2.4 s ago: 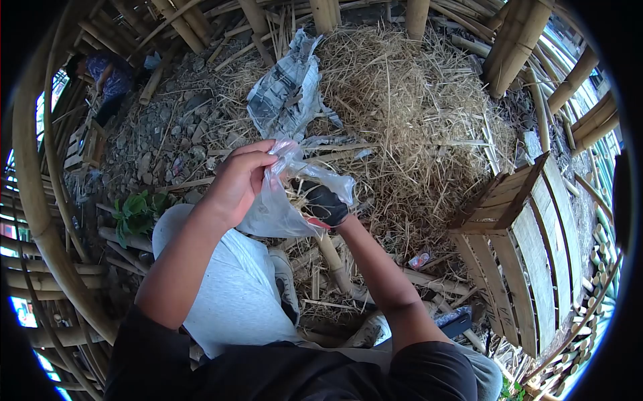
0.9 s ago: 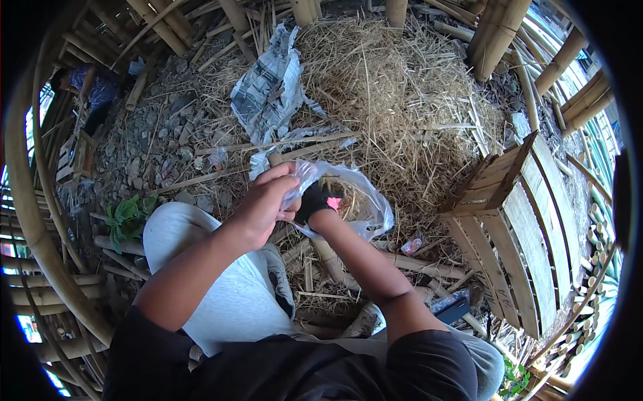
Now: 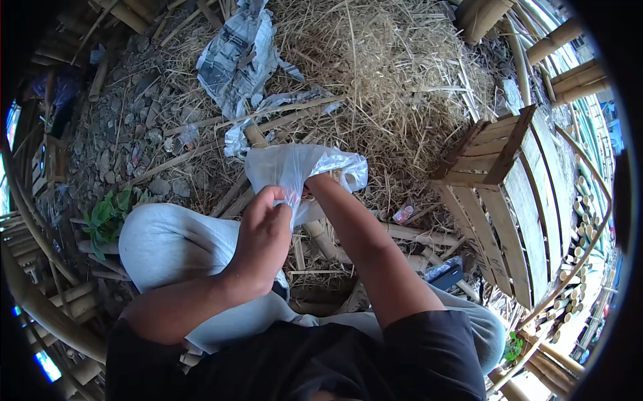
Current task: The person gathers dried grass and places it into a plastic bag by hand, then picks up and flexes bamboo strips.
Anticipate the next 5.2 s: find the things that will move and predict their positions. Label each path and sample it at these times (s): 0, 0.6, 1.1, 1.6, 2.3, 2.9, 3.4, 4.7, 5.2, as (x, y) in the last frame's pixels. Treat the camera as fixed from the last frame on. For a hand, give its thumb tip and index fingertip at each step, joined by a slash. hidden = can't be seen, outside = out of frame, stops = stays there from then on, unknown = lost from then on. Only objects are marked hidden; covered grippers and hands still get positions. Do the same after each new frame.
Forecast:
clear plastic bag: (299, 174) (312, 211) (311, 196) (331, 182) (358, 170) (337, 211) (336, 195) stops
handful of dried grass: hidden hidden hidden (386, 80) (398, 46) (409, 69) (394, 108) (430, 86) (423, 77)
left hand: (284, 209)/(295, 202) (261, 162)/(273, 157) (262, 154)/(266, 162) (302, 122)/(314, 120) (311, 117)/(314, 112) (281, 195)/(284, 173) (290, 166)/(298, 157) (289, 170)/(294, 157) (292, 170)/(299, 160)
right hand: (264, 167)/(266, 145) (324, 84)/(325, 66) (475, 78)/(467, 70) (383, 85)/(420, 70) (412, 54)/(409, 56) (431, 63)/(416, 59) (378, 111)/(415, 110) (473, 61)/(462, 54) (455, 69)/(448, 58)

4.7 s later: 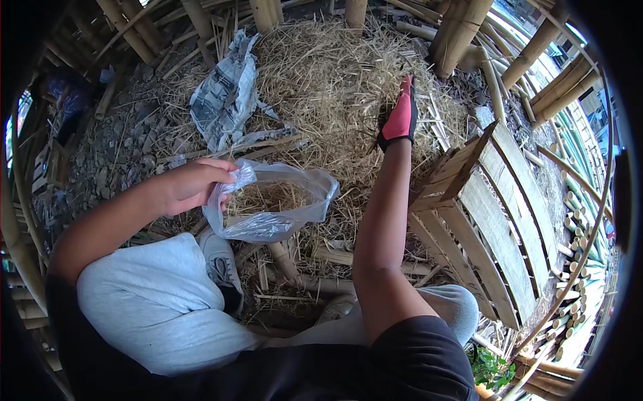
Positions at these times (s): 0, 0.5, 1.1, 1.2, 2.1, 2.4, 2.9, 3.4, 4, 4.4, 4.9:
clear plastic bag: (271, 203) (272, 202) (271, 202) (271, 203) (269, 200) (267, 198) (266, 199) (267, 198) (250, 204) (236, 201) (257, 207)
handful of dried grass: (374, 112) (372, 106) (373, 117) (370, 121) (351, 148) (344, 150) (347, 152) (368, 91) (247, 108) (250, 165) (278, 175)
left hand: (232, 179)/(243, 173) (235, 179)/(246, 176) (237, 178)/(248, 174) (236, 177)/(247, 174) (232, 179)/(242, 175) (225, 178)/(235, 175) (222, 178)/(234, 176) (224, 164)/(237, 164) (215, 136)/(229, 136) (211, 145)/(222, 142) (246, 188)/(258, 189)
right hand: (411, 82)/(407, 79) (402, 94)/(397, 86) (437, 95)/(411, 88) (442, 104)/(419, 90) (353, 155)/(364, 151) (333, 163)/(341, 152) (336, 163)/(348, 158) (398, 85)/(391, 80) (247, 152)/(260, 127) (241, 205)/(233, 192) (229, 181)/(224, 187)

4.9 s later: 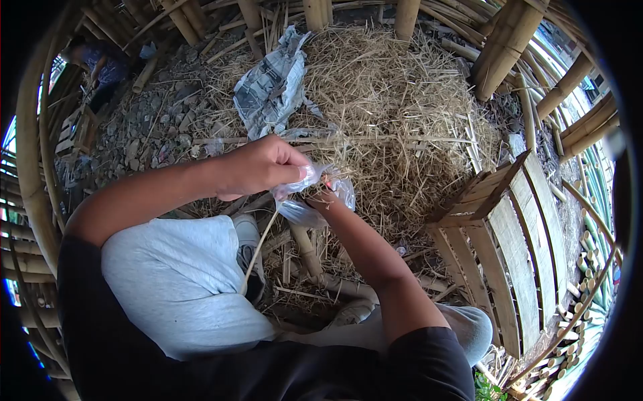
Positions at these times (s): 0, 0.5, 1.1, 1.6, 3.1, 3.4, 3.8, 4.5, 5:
clear plastic bag: (311, 198) (289, 175) (279, 183) (276, 184) (277, 183) (278, 180) (280, 180) (285, 180) (278, 177)
handful of dried grass: (323, 172) (298, 169) (281, 176) (292, 172) (310, 173) (310, 172) (308, 170) (318, 164) (301, 169)
left hand: (305, 178)/(314, 181) (269, 122)/(283, 123) (267, 119)/(282, 122) (258, 128)/(272, 133) (241, 132)/(255, 134) (242, 127)/(257, 128) (242, 126)/(258, 127) (245, 139)/(256, 139) (251, 122)/(265, 120)
right hand: (275, 171)/(268, 176) (299, 196)/(311, 186) (280, 200)/(286, 159) (289, 178)/(288, 167) (335, 158)/(319, 155) (331, 163)/(319, 158) (334, 160)/(318, 142) (368, 151)/(359, 158) (331, 133)/(316, 139)

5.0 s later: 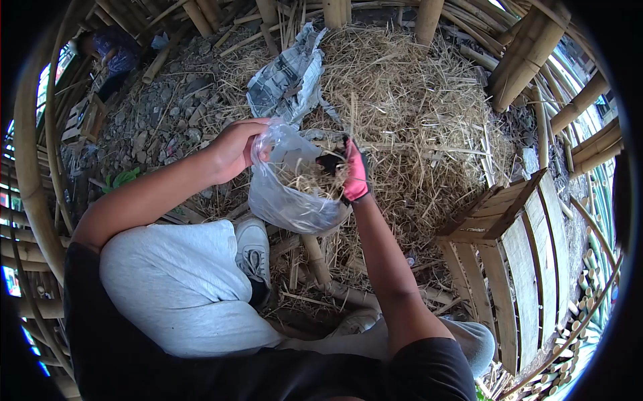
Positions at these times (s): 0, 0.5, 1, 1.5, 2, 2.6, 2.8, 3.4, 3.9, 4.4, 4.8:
clear plastic bag: (294, 186) (301, 195) (308, 185) (310, 187) (312, 189) (314, 190) (313, 190) (316, 190) (317, 194) (306, 196) (313, 201)
handful of dried grass: (316, 175) (305, 187) hidden hidden hidden hidden hidden hidden hidden hidden hidden
thin bamboo strip: hidden hidden hidden hidden hidden hidden hidden (388, 149) (353, 147) (276, 97) (319, 161)
left hand: (267, 126)/(282, 124) (280, 139)/(294, 140) (276, 138)/(291, 140) (273, 134)/(282, 138) (274, 136)/(286, 140) (274, 130)/(286, 133) (274, 128)/(286, 131) (278, 128)/(290, 132) (299, 120)/(307, 134) (296, 131)/(301, 128) (290, 160)/(303, 155)
right hand: (350, 140)/(334, 145) (272, 207)/(284, 199) (291, 195)/(308, 182) (365, 159)/(370, 178) (412, 96)/(400, 108) (432, 109)/(428, 121) (435, 114)/(435, 119) (424, 145)/(418, 156) (395, 133)/(384, 144) (311, 157)/(306, 160) (331, 119)/(313, 151)

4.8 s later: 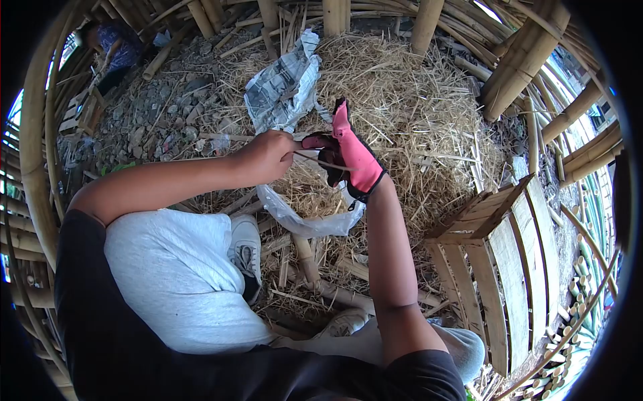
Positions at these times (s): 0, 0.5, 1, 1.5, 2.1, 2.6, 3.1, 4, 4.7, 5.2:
clear plastic bag: (306, 195) (302, 191) (314, 192) (306, 185) (304, 182) (304, 181) (306, 182) (300, 178) (282, 153) (278, 139)
thin bamboo strip: (313, 157) (297, 151) hidden hidden hidden hidden hidden hidden hidden hidden
thin bent bamboo strip: hidden hidden hidden hidden (339, 127) (345, 170) (366, 143) (316, 183) hidden hidden
left hand: (286, 156)/(298, 152) (278, 153)/(293, 131) (304, 159)/(313, 158) (279, 141)/(281, 142) (279, 139)/(280, 138) (279, 138)/(281, 137) (279, 140)/(282, 140) (273, 128)/(277, 129) (227, 102)/(234, 103) (235, 99)/(239, 100)
right hand: (326, 117)/(308, 147) (303, 168)/(300, 165) (273, 189)/(280, 175) (343, 142)/(358, 143) (348, 121)/(343, 109) (342, 164)/(364, 153) (388, 129)/(384, 129) (346, 177)/(367, 187) (387, 135)/(380, 140) (334, 177)/(370, 166)

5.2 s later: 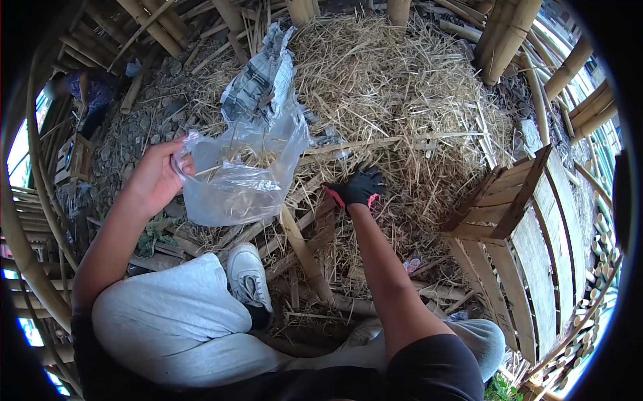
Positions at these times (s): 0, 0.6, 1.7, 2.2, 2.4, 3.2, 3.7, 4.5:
clear plastic bag: (243, 172) (251, 167) (301, 226) (305, 222) (305, 222) (290, 226) (261, 231) (268, 226)
handful of dried grass and bamboo slivers: (360, 170) (378, 141) (438, 128) (441, 141) (459, 130) (338, 158) (272, 205) (328, 171)
left hand: (181, 140)/(187, 139) (197, 133)/(204, 132) (229, 165)/(242, 159) (238, 162)/(250, 161) (241, 161)/(252, 161) (232, 155)/(247, 151) (229, 159)/(241, 156) (231, 157)/(242, 158)
right hand: (329, 184)/(368, 164) (368, 151)/(373, 155) (462, 107)/(450, 95) (472, 123)/(461, 112) (498, 123)/(486, 110) (395, 121)/(362, 100) (290, 194)/(290, 183) (354, 161)/(354, 153)

